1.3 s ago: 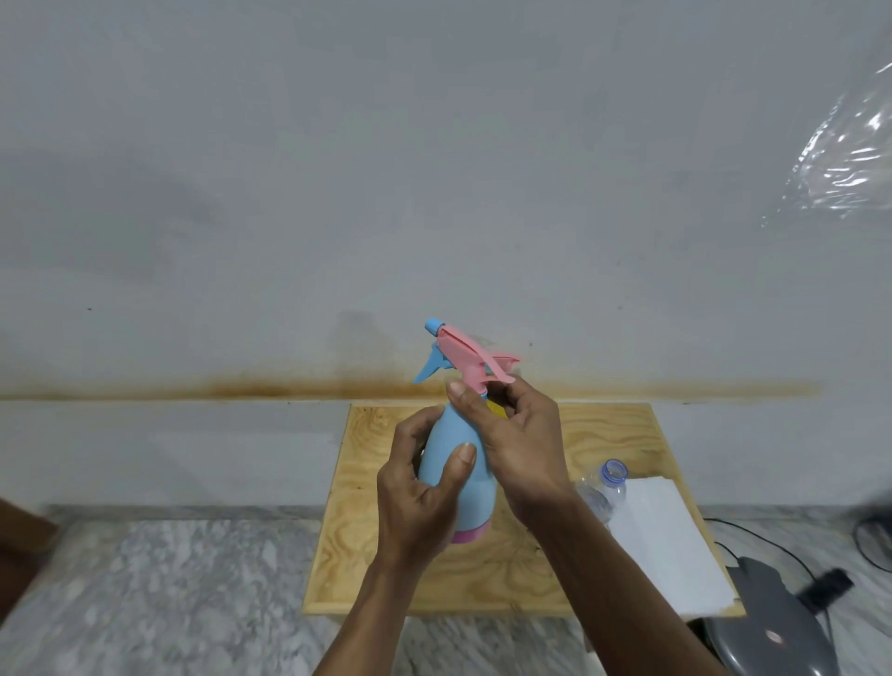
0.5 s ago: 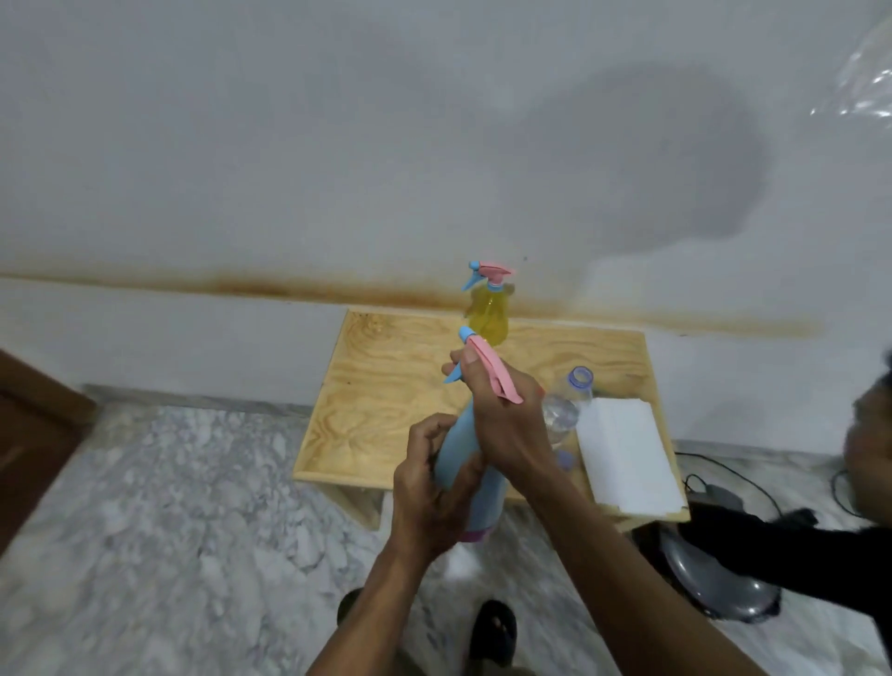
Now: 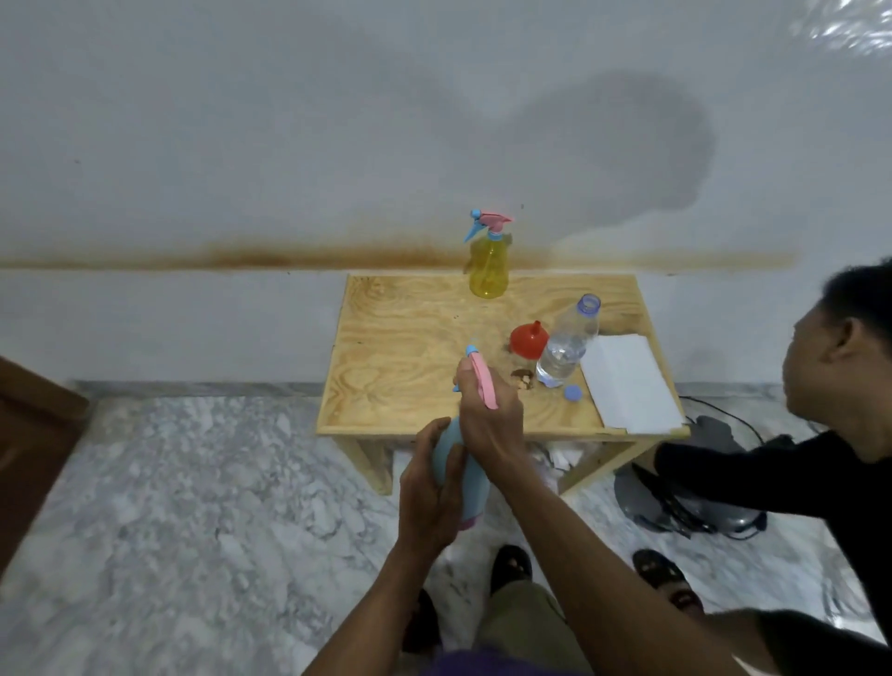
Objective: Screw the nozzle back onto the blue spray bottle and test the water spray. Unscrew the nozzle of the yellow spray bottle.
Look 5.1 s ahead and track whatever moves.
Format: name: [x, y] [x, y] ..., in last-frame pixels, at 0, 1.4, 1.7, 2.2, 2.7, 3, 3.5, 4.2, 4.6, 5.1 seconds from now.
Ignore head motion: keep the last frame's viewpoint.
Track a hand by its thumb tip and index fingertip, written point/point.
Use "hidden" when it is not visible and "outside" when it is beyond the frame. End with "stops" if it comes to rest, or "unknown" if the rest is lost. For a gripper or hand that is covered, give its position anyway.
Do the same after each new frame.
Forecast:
blue spray bottle with pink nozzle: [466, 453] [453, 544] [440, 546] [430, 516] [421, 412] [418, 365] [401, 264] [400, 261] [397, 263] [404, 264]
left hand: [455, 441]/[449, 422] [429, 518]/[437, 501] [410, 523]/[419, 506] [406, 504]/[412, 484] [429, 432]/[406, 393] [434, 377]/[402, 342] [420, 266]/[399, 250] [409, 268]/[399, 248] [407, 271]/[394, 253] [430, 298]/[415, 289]
right hand: [469, 361]/[458, 390] [448, 432]/[451, 476] [423, 434]/[430, 480] [416, 409]/[416, 452] [413, 347]/[413, 348] [410, 319]/[418, 317] [399, 238]/[402, 229] [400, 233]/[396, 227] [399, 235]/[399, 224] [489, 245]/[500, 238]

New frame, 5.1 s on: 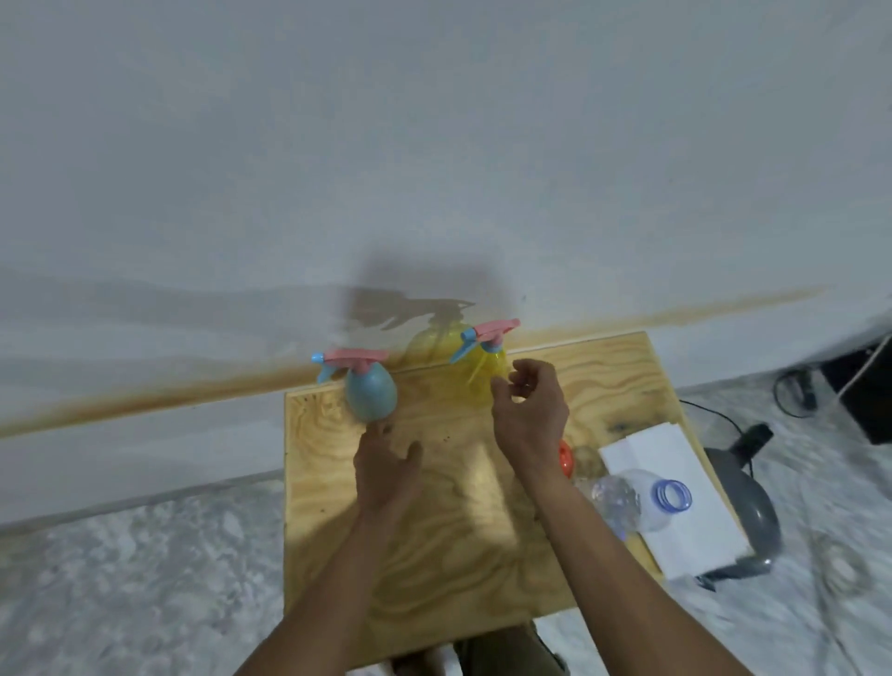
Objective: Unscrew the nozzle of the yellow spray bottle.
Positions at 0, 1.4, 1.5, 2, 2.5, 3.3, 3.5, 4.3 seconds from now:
yellow spray bottle body: [484, 371] [467, 537] [463, 576] [450, 663] [444, 660] [439, 649] [427, 648] [424, 600]
pink and blue spray nozzle with tube: [486, 333] [461, 418] [450, 456] [411, 541] [421, 527] [434, 512] [429, 521] [585, 437]
left hand: [418, 445]/[392, 427] [475, 546]/[439, 487] [468, 596]/[428, 527] outside/[388, 625] outside/[380, 597] outside/[385, 591] outside/[380, 594] [440, 618]/[396, 570]
right hand: [499, 379]/[513, 367] [465, 454]/[472, 447] [454, 495]/[456, 485] [431, 565]/[402, 570] [423, 571]/[443, 530] [433, 550]/[427, 516] [422, 564]/[438, 520] [584, 464]/[586, 460]

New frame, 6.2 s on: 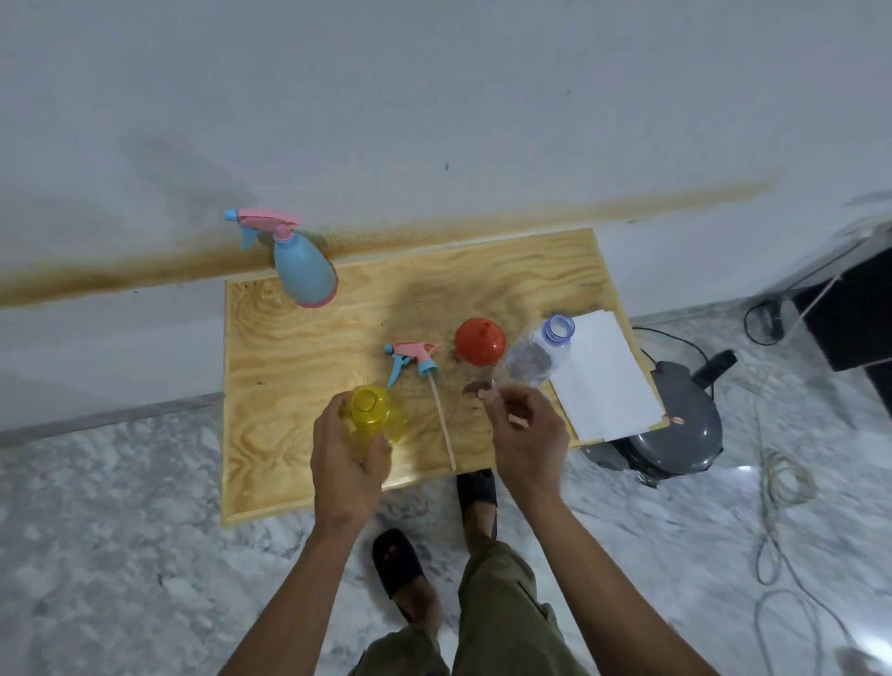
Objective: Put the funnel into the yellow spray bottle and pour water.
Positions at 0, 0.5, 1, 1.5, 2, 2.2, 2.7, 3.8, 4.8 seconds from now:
yellow spray bottle body: [374, 420] [379, 413] [378, 412] [375, 411] [375, 413] [374, 412] [368, 420] [375, 446] [379, 429]
red plastic funnel: [479, 342] [479, 342] [499, 338] [468, 327] [432, 315] [418, 317] [362, 363] [360, 395] [356, 378]
clear plastic water bottle: [534, 354] [534, 354] [534, 354] [534, 354] [534, 354] [534, 354] [534, 354] [534, 354] [490, 316]
left hand: [380, 432]/[354, 397] [386, 432]/[353, 395] [382, 433]/[353, 395] [382, 431]/[354, 389] [382, 434]/[351, 391] [383, 434]/[354, 388] [381, 432]/[352, 390] [318, 409]/[279, 383] [397, 402]/[314, 353]
right hand: [489, 395]/[496, 398] [500, 382]/[526, 399] [450, 340]/[466, 321] [472, 335]/[474, 325] [418, 335]/[436, 287] [406, 323]/[435, 270] [353, 404]/[388, 338] [509, 376]/[588, 355] [462, 314]/[495, 232]

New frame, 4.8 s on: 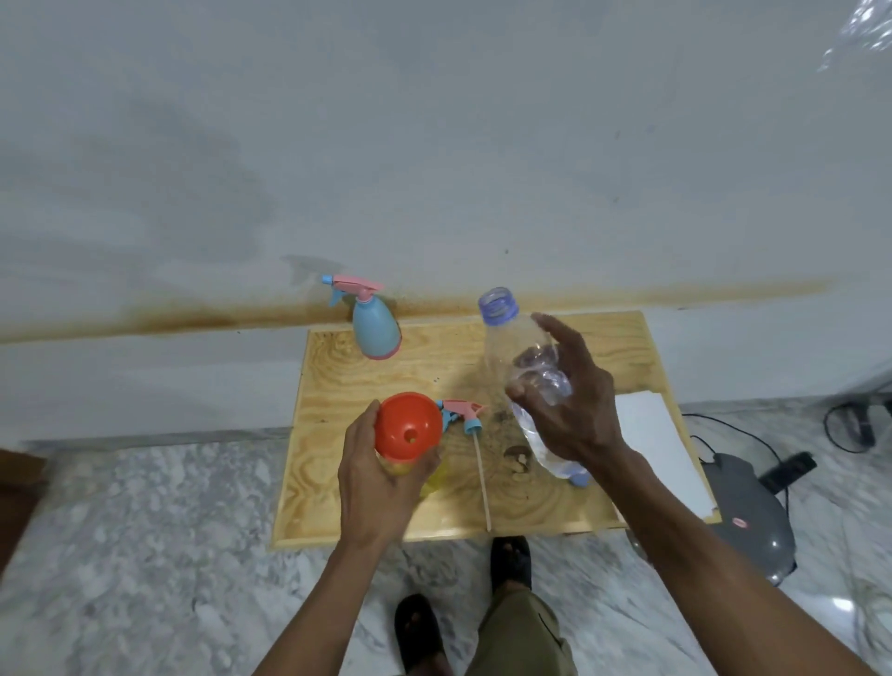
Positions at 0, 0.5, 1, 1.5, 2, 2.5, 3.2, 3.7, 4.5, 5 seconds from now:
clear plastic water bottle: [530, 383] [482, 413] [477, 422] [476, 429] [481, 433] [486, 435] [489, 436] [490, 436] [563, 396] [559, 415]
left hand: [441, 451]/[376, 399] [432, 449]/[374, 394] [427, 454]/[378, 395] [430, 467]/[379, 403] stops
right hand: [505, 378]/[539, 313] [469, 442]/[454, 368] [467, 448]/[449, 378] [466, 459]/[446, 385] [471, 462]/[451, 389] [475, 464]/[455, 388] [478, 463]/[460, 385] [480, 465]/[461, 387] [537, 392]/[592, 363] [536, 408]/[590, 389]

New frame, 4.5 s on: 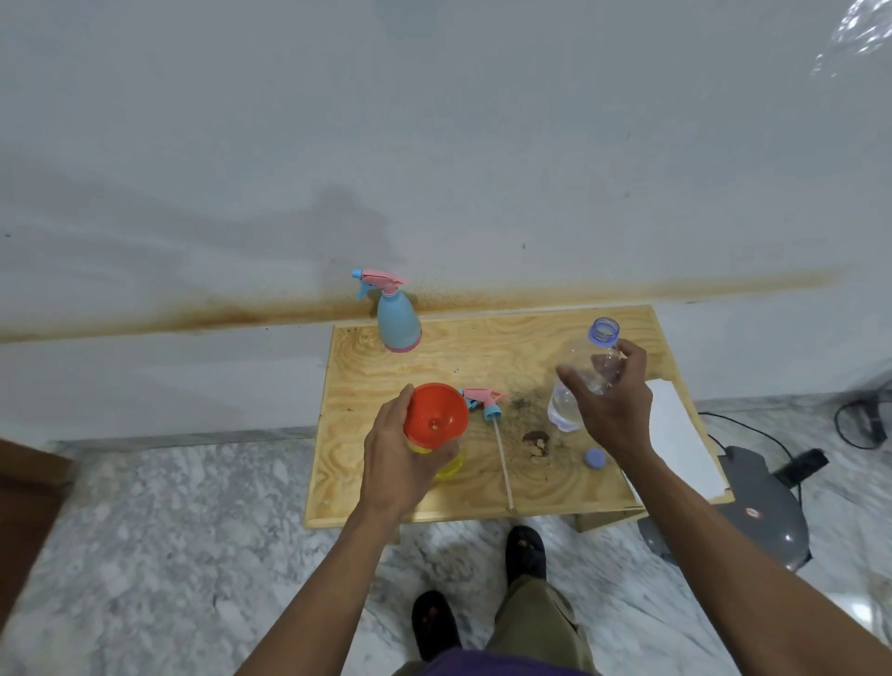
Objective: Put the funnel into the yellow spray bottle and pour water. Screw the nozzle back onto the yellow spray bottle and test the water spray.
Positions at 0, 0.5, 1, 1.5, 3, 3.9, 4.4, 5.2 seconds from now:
yellow spray bottle body: [443, 461] [442, 462] [442, 462] [444, 450] [444, 450] [437, 447] [409, 419] [360, 395]
pink and blue spray nozzle with tube: [482, 400] [482, 400] [482, 400] [482, 400] [482, 400] [479, 397] [491, 331] [398, 75]
red plastic funnel: [435, 415] [434, 416] [433, 416] [433, 385] [543, 390] stops
clear plastic water bottle: [583, 376] [579, 396] stops
left hand: [461, 440]/[408, 383] [463, 439]/[408, 383] [460, 444]/[405, 384] [467, 403]/[406, 357] [512, 331]/[485, 326] [459, 463]/[426, 426] [428, 423]/[391, 397] [372, 390]/[333, 341]
right hand: [559, 371]/[609, 345] [557, 388]/[607, 371] [563, 411]/[610, 374] [565, 414]/[605, 377] [580, 429]/[621, 408] [485, 403]/[495, 416] [496, 342]/[502, 345] [393, 141]/[404, 128]

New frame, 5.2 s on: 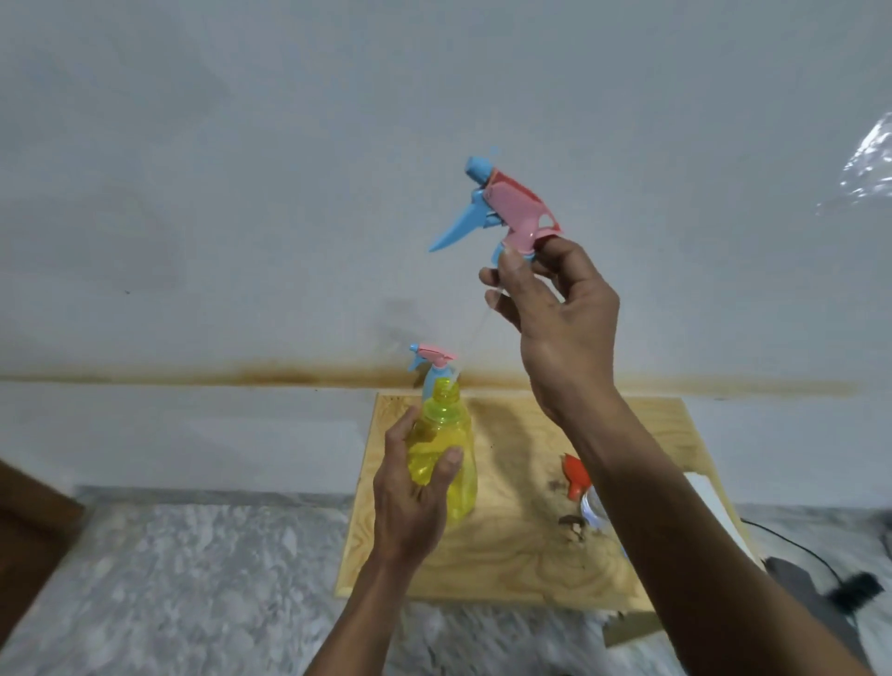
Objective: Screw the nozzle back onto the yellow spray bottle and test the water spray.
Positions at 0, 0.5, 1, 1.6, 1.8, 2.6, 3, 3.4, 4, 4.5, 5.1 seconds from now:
yellow spray bottle body: [443, 453] [438, 459] [436, 462] [440, 455] [439, 450] [451, 455] [456, 471] [483, 527] outside outside outside
pink and blue spray nozzle with tube: [509, 212] [443, 343] [446, 339] [455, 335] [463, 334] [448, 338] [455, 353] [486, 391] [629, 560] outside outside
left hand: [453, 450]/[421, 404] [448, 441]/[417, 394] [443, 437]/[418, 392] [434, 423]/[418, 382] [434, 419]/[418, 378] [447, 426]/[434, 385] [454, 442]/[440, 405] [473, 491]/[467, 456] outside/[564, 637] outside outside
right hand: [507, 257]/[511, 247] [441, 376]/[442, 360] [447, 376]/[445, 362] [450, 370]/[439, 357] [447, 367]/[438, 351] [454, 365]/[452, 356] [465, 378]/[453, 386] [477, 417]/[480, 415] [610, 541]/[591, 574] outside outside

